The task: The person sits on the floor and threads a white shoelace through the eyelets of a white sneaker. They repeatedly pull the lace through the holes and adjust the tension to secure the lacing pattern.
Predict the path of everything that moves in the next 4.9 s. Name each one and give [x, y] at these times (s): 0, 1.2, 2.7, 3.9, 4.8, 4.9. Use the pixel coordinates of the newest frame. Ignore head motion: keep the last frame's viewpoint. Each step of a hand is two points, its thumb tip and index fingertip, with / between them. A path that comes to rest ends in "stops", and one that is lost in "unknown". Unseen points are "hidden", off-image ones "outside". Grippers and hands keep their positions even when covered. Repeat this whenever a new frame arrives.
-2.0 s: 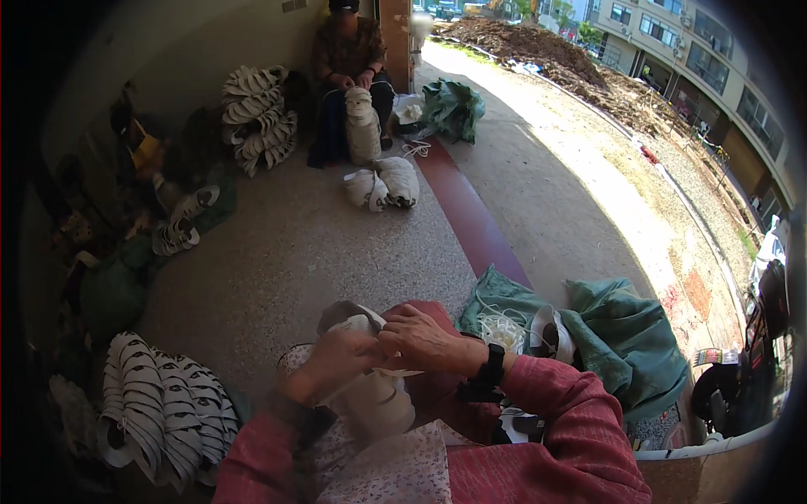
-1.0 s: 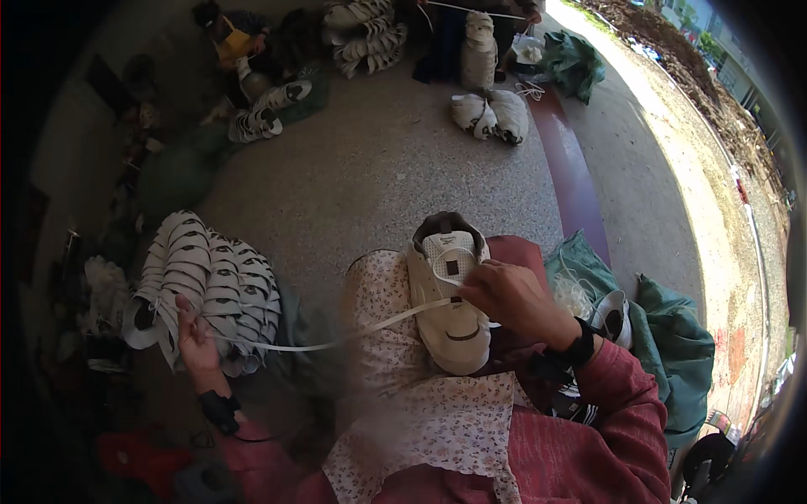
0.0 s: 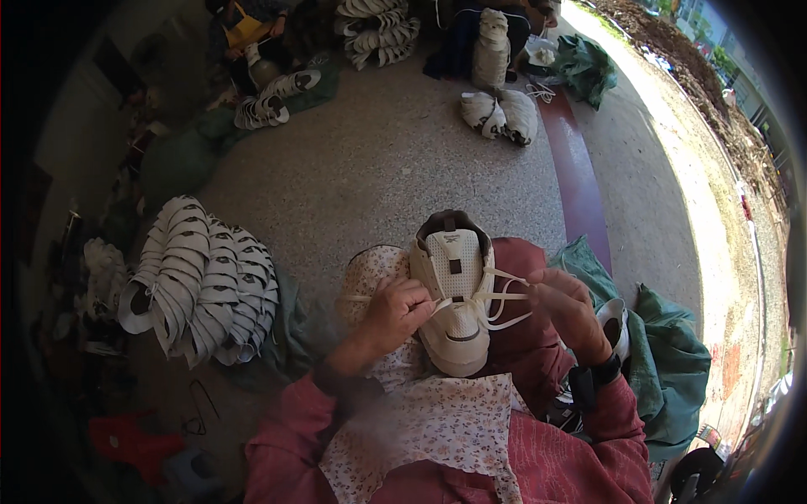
white shoelace: [485, 296] [511, 306] [486, 308] [477, 300] [481, 273] [483, 273]
left hand: [431, 308]/[424, 312] [429, 302]/[422, 295] [433, 309]/[423, 297] [434, 309]/[429, 296] [442, 308]/[441, 301] [443, 308]/[442, 299]
right hand: [543, 284]/[533, 281] [556, 307]/[546, 307] [435, 281]/[441, 281] [482, 234]/[478, 233] [556, 179]/[541, 174] [562, 183]/[547, 179]

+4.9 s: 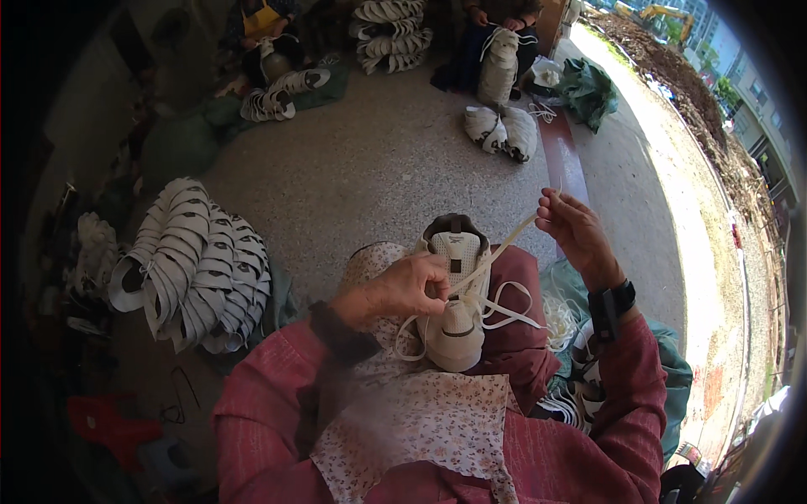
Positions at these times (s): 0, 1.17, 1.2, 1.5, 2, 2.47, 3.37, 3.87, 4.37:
white shoelace: [480, 275] [467, 299] [467, 300] [462, 301] [464, 297] [483, 276] [556, 245] [471, 296] [459, 297]
left hand: [440, 305]/[440, 297] [451, 237]/[465, 241] [452, 238]/[465, 242] [450, 250]/[458, 258] [450, 259]/[450, 249] [466, 382]/[470, 356] [437, 299]/[439, 292] [434, 308]/[435, 300] [430, 304]/[440, 299]
right hand: [558, 197]/[544, 192] [472, 239]/[464, 234] [469, 241]/[461, 235] [460, 244]/[454, 240] [463, 240]/[457, 237] [579, 131]/[578, 150] [720, 107]/[702, 88] [486, 303]/[480, 291] [474, 287]/[471, 281]

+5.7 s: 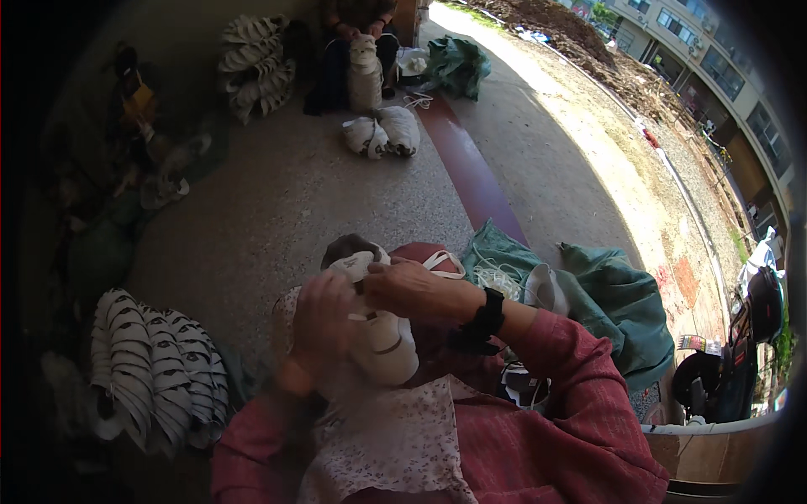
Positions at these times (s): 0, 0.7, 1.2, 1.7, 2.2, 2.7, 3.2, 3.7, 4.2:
white shoelace: [439, 263] [406, 269] [405, 271] [403, 272] [403, 276] [390, 279] [399, 270] [404, 263] [380, 272]
left hand: [351, 318]/[351, 289] [360, 320]/[359, 293] [373, 288]/[362, 285] [377, 290]/[370, 284] [379, 291]/[375, 287] [380, 306]/[370, 301] [373, 277]/[372, 279] [350, 257]/[362, 270] [336, 291]/[346, 259]
right hand: [376, 305]/[378, 298] [397, 309]/[396, 303] [398, 317]/[389, 309] [410, 310]/[402, 302] [403, 318]/[399, 309] [402, 309]/[405, 305] [395, 319]/[402, 312] [399, 341]/[400, 341] [423, 266]/[399, 262]

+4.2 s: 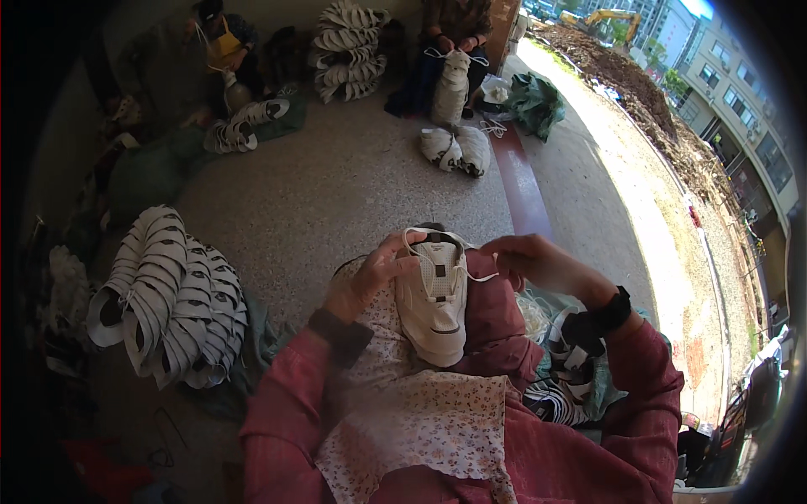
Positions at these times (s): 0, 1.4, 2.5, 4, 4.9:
white shoelace: [464, 255] hidden [441, 287] [458, 294] [477, 307]
left hand: [419, 262]/[428, 241] [429, 299]/[433, 249] [238, 252]/[259, 256] [451, 290]/[452, 284] [453, 285]/[452, 278]

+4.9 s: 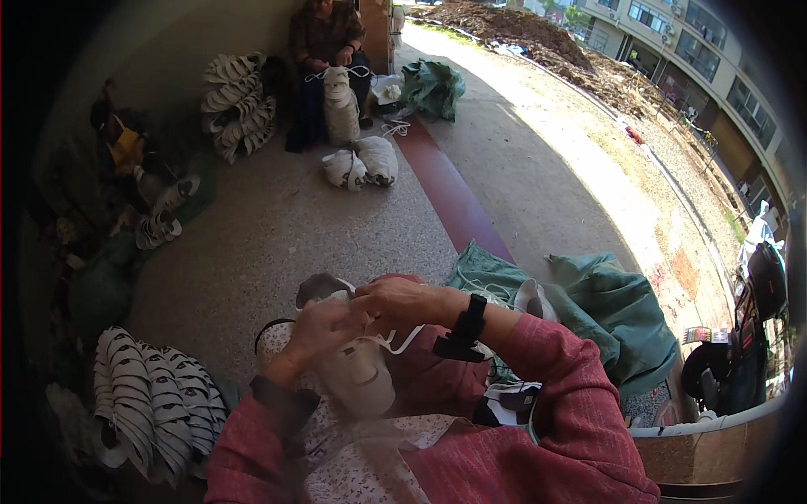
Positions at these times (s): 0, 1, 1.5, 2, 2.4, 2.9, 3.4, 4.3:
white shoelace: [393, 343] [330, 349] [337, 341] [323, 338] [353, 346] [345, 334] [339, 336] [321, 349]
left hand: [360, 329]/[357, 323] [327, 363]/[315, 350] [333, 306]/[324, 300] [324, 374]/[321, 370] [341, 357]/[338, 346] [333, 362]/[331, 352] [347, 328]/[337, 321] [291, 336]/[307, 340]
right hand: [375, 334]/[368, 322] [381, 313]/[361, 309] [374, 320]/[364, 319] [367, 329]/[365, 325] [370, 333]/[363, 327] [379, 333]/[369, 326] [375, 332]/[372, 325] [345, 320]/[340, 313]

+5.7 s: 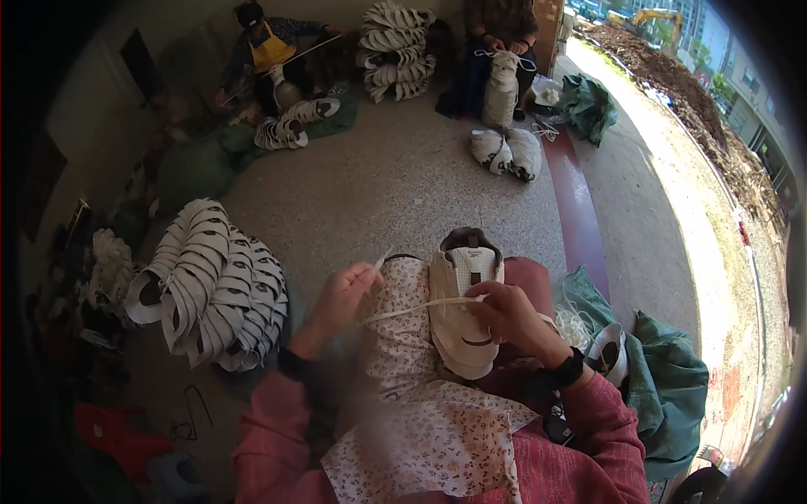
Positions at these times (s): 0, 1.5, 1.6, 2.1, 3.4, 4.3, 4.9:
white shoelace: [422, 306] [444, 308] [444, 309] [495, 274] [527, 276] [490, 296] [490, 299]
left hand: [370, 272]/[376, 284] [452, 302]/[448, 289] [452, 302]/[447, 290] [470, 311]/[461, 300] [508, 276]/[510, 257] [338, 316]/[326, 306] [491, 280]/[489, 276]
right hand: [476, 303]/[472, 301] [474, 291]/[473, 286] [469, 294]/[468, 291] [547, 238]/[541, 238] [708, 255]/[707, 242] [570, 258]/[564, 257] [507, 298]/[502, 301]

